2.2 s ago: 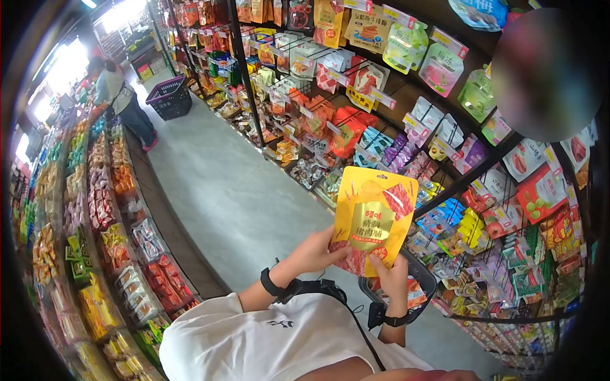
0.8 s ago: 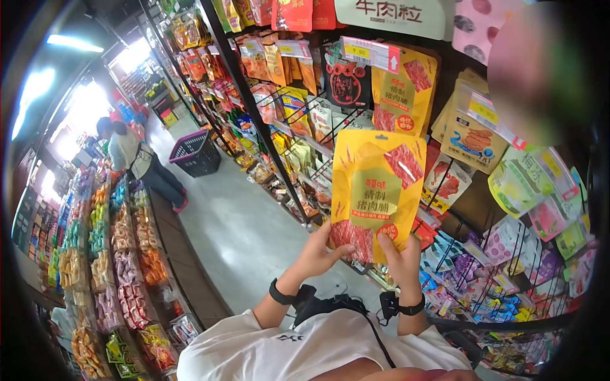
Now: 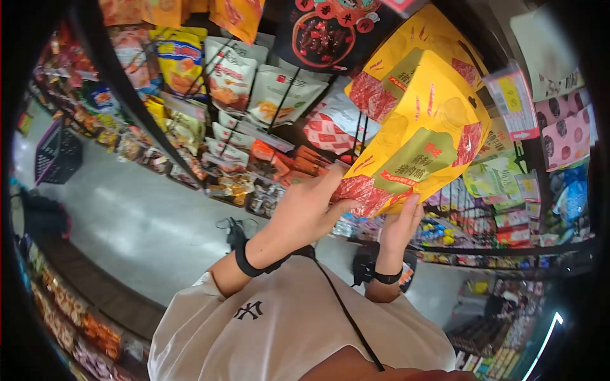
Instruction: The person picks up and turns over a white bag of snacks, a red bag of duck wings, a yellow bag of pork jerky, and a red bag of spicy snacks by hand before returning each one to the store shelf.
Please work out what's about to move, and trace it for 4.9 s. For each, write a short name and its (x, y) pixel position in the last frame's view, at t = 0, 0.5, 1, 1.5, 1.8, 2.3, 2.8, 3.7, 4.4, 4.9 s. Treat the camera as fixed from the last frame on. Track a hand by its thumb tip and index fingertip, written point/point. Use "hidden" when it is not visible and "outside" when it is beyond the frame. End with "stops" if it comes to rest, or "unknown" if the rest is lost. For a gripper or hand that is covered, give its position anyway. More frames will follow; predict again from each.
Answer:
yellow bag of pork jerky: (419, 148) (451, 156) (452, 167) (438, 137) (434, 133) (436, 123) (433, 119) (427, 120) (422, 114) (413, 96)
left hand: (354, 208)/(342, 176) (368, 179)/(363, 153) (357, 192)/(350, 171) (373, 182)/(367, 153) (370, 185)/(364, 155) (372, 177)/(366, 148) (372, 170)/(374, 138) (373, 172)/(377, 132) (363, 167)/(368, 126) (358, 165)/(345, 111)
right hand: (415, 195)/(404, 183) (433, 186)/(429, 174) (425, 203)/(422, 187) (429, 178)/(416, 169) (422, 177)/(413, 168) (492, 124)/(505, 124) (495, 110)/(504, 107) (492, 108)/(496, 103) (492, 106)/(497, 96) (472, 79)/(485, 81)

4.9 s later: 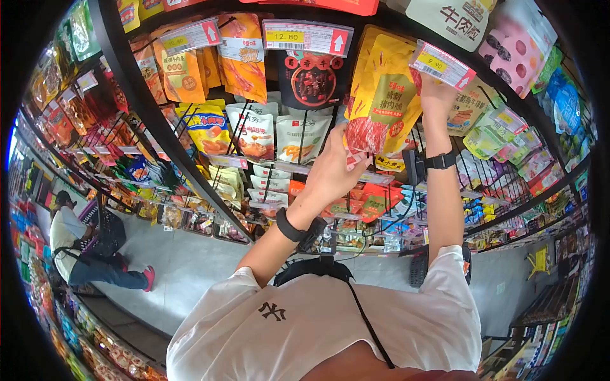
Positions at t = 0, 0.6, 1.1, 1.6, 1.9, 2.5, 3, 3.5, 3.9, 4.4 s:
white and orange snack bag: hidden hidden (453, 271) (453, 271) (453, 271) (453, 271) (453, 271) (457, 268) (475, 270) (478, 272)
left hand: (367, 161)/(344, 127) (361, 227)/(368, 213) (444, 320)/(446, 313) (464, 332)/(464, 328) (484, 309)/(483, 307) (496, 281)/(494, 279) (489, 285)/(484, 285) (495, 282)/(490, 282) (494, 292)/(490, 289) (493, 304)/(488, 301)
right hand: (421, 64)/(433, 59) (444, 227)/(451, 221) (480, 329)/(480, 327) (473, 353)/(471, 352) (485, 333)/(483, 332) (498, 291)/(495, 291) (463, 277)/(460, 277) (461, 271)/(459, 274) (476, 274)/(475, 274) (483, 277)/(483, 273)

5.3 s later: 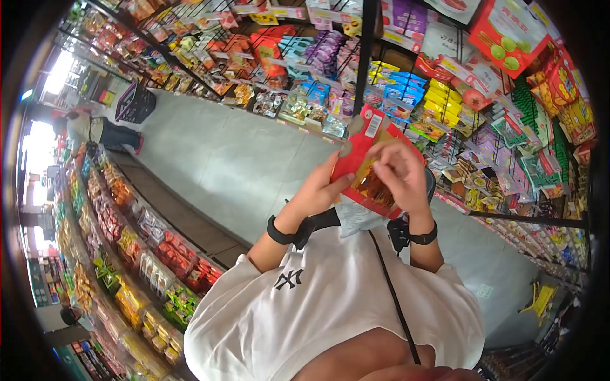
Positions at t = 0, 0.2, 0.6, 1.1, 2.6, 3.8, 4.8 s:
red bag of duck wings: (374, 164) (362, 165) (361, 177) (391, 174) (225, 183) (158, 120) (142, 121)
white and orange snack bag: (358, 217) (349, 224) (327, 209) (368, 235) hidden hidden hidden
left hand: (352, 178)/(351, 159) (334, 174)/(335, 155) (329, 154)/(331, 150) (376, 162)/(382, 153) (211, 200)/(219, 195) (167, 138)/(163, 124) (141, 142)/(142, 122)
right hand: (378, 165)/(385, 161) (388, 159)/(401, 141) (386, 178)/(387, 168) (405, 190)/(401, 184) (250, 192)/(262, 159) unknown

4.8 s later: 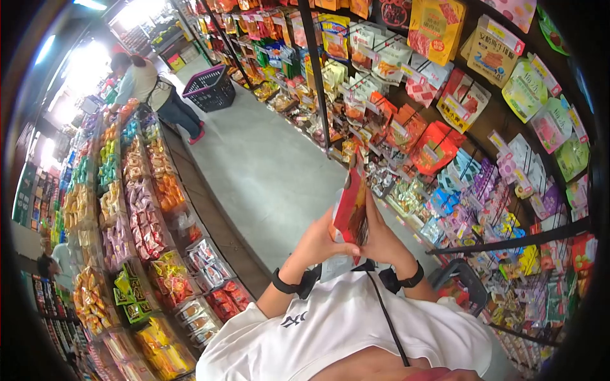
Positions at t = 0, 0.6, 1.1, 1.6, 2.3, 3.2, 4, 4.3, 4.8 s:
red bag of duck wings: (352, 205) (333, 232) (379, 289) (407, 349) (405, 353) (324, 289) (313, 243) (332, 225) (355, 204)
white and orange snack bag: hidden (313, 240) (354, 287) (381, 344) (381, 349) (300, 296) (292, 260) (309, 247) (322, 231)
left hand: (360, 252)/(349, 205) (323, 272)/(322, 235) (359, 308)/(360, 291) (386, 355)/(385, 348) (381, 361)/(382, 352) (302, 305)/(306, 296) (294, 270)/(293, 227) (309, 253)/(308, 204) (323, 239)/(322, 193)
right hand: (345, 249)/(372, 189) (316, 272)/(347, 217) (357, 321)/(392, 279) (383, 370)/(418, 342) (397, 364)/(411, 348) (329, 313)/(327, 291) (322, 269)/(318, 246) (339, 241)/(341, 229) (359, 217)/(360, 209)

